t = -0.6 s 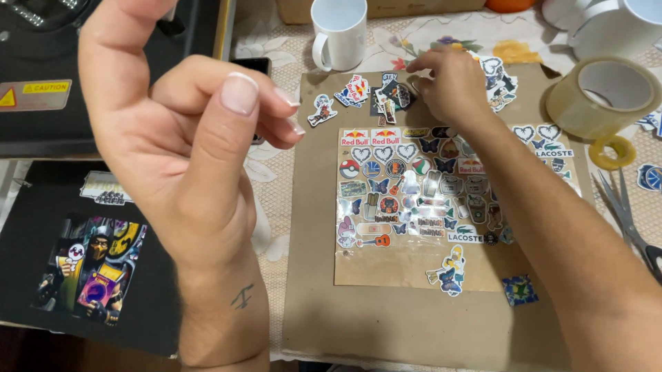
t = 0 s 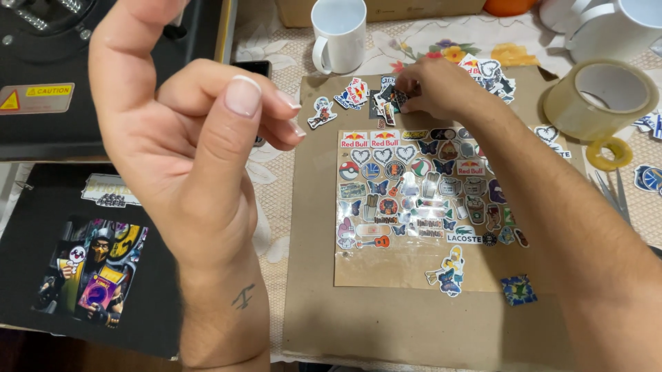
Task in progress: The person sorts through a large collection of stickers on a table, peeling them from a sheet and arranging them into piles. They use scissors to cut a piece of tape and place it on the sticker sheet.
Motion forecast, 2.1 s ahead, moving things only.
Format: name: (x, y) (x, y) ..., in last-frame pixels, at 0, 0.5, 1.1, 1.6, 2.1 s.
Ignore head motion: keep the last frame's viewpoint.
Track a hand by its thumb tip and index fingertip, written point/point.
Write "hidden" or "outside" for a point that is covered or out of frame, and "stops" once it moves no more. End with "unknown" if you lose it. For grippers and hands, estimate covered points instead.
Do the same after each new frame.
small dark patterned sticker with white border: (399, 97) (407, 93) (477, 278) (458, 280) (458, 280)
left hand: (243, 84)/(171, 2) (275, 92)/(214, 27) (400, 163)/(366, 102) (307, 276)/(271, 247) (443, 147)/(454, 106)
right hand: (405, 109)/(401, 89) (408, 109)/(406, 97) (479, 286)/(456, 255) (460, 264)/(454, 238) (475, 229)/(469, 223)

